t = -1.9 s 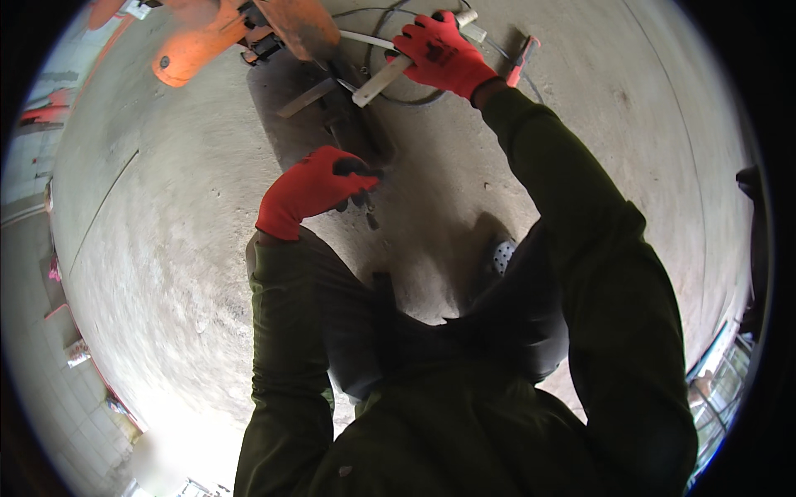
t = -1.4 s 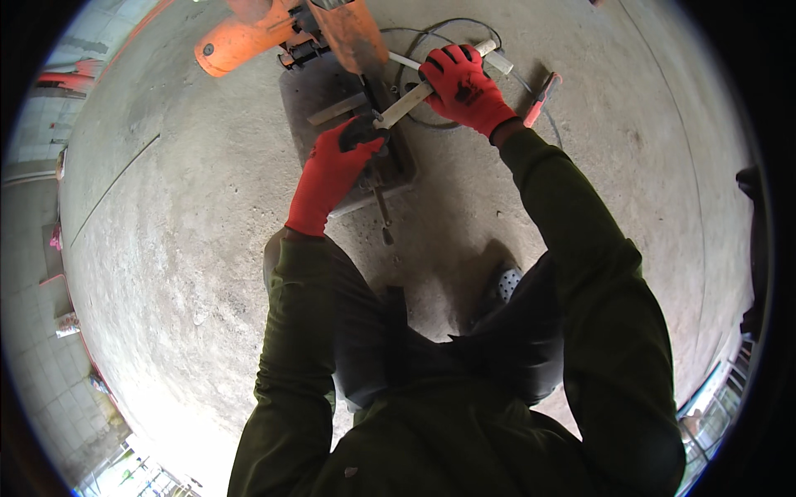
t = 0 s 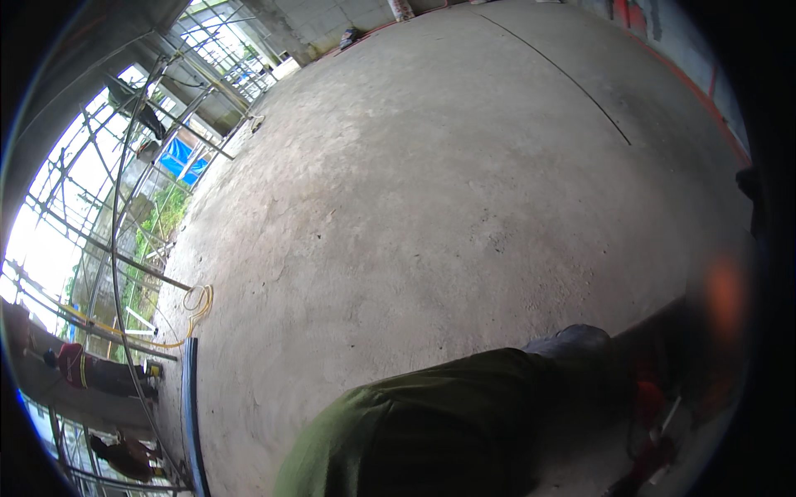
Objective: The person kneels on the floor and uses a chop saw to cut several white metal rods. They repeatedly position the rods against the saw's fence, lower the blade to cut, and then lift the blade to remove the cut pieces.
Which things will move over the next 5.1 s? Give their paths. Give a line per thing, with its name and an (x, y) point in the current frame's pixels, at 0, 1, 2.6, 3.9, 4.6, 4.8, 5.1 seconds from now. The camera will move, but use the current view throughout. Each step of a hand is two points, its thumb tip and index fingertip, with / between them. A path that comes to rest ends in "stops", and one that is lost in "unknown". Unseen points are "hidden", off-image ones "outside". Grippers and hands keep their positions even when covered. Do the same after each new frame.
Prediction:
short white metal pipe: (665, 422) (668, 430) (671, 424) (654, 366) (652, 356) stops
left hand: (642, 427)/(641, 415) (602, 434)/(609, 418) (612, 421)/(616, 409) (631, 347)/(634, 336) (629, 336)/(629, 329) stops
right hand: (655, 440)/(666, 438) (665, 422)/(670, 427) (666, 418)/(660, 425) (661, 364)/(653, 358) (656, 349)/(648, 349) stops

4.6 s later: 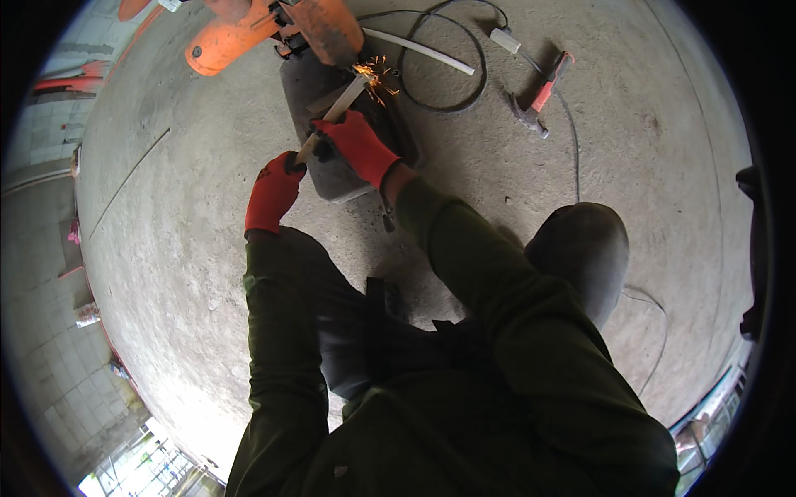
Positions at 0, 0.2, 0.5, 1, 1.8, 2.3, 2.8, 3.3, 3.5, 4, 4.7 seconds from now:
short white metal pipe: (330, 121) (328, 120) (331, 117) (337, 118) (350, 117) (356, 119) (362, 114) (400, 118) (393, 109) stops
left hand: (303, 165)/(299, 161) (301, 164)/(297, 160) (305, 164)/(301, 158) (322, 167)/(318, 161) (354, 159)/(349, 153) (361, 153)/(359, 147) (359, 148)/(357, 142) (343, 142)/(336, 137) stops
right hand: (315, 122)/(318, 131) (314, 122)/(317, 130) (312, 123)/(321, 131) (318, 125)/(334, 125) (334, 128)/(349, 122) (341, 121)/(358, 116) (345, 120)/(362, 111) (382, 119)/(398, 110) (377, 110)/(392, 103) stops

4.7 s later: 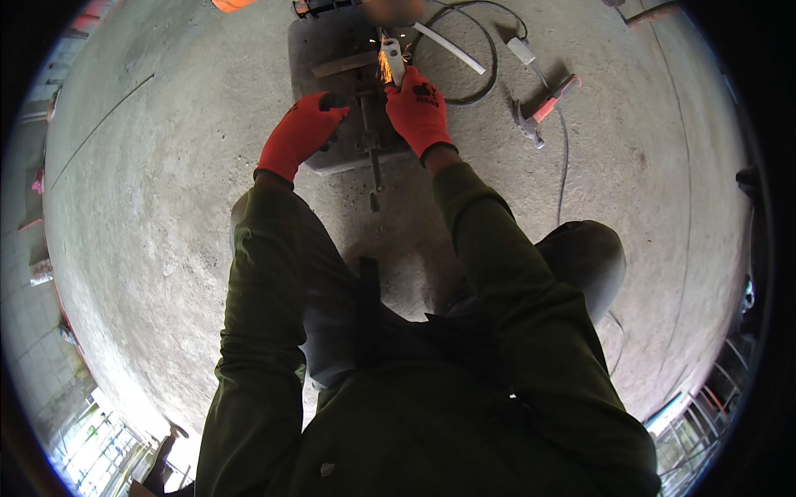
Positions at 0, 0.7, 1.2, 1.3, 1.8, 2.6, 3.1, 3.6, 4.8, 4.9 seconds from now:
short white metal pipe: (402, 84) (389, 90) (380, 84) (377, 81) (379, 84) (364, 89) (331, 94) (313, 82) (316, 73) (316, 90)
left hand: (343, 109)/(341, 105) (349, 106)/(338, 97) (369, 102)/(361, 80) (369, 98)/(365, 82) (365, 96)/(362, 83) (354, 92)/(349, 86) (327, 93)/(317, 78) (321, 91)/(307, 61) (336, 89)/(327, 56) (320, 100)/(312, 69)
right hand: (390, 87)/(403, 79) (373, 93)/(389, 89) (359, 90)/(375, 83) (357, 89)/(373, 83) (360, 89)/(374, 81) (356, 86)/(360, 84) (336, 86)/(333, 89) (341, 64)/(322, 67) (359, 65)/(335, 61) (354, 77)/(334, 76)

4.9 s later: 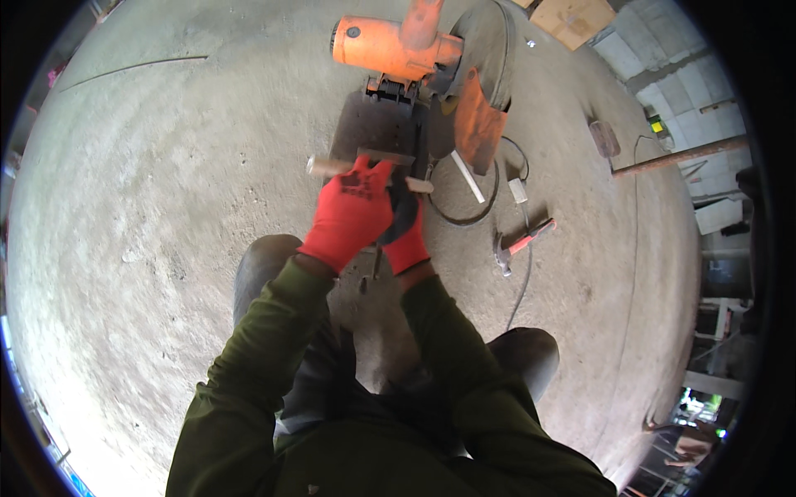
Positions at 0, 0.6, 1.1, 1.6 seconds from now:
short white metal pipe: (371, 175) (445, 262) (521, 252) (649, 273)
left hand: (379, 188)/(384, 159) outside outside outside
right hand: (399, 177)/(385, 168) (457, 255)/(448, 254) (528, 244)/(524, 242) (648, 260)/(642, 254)

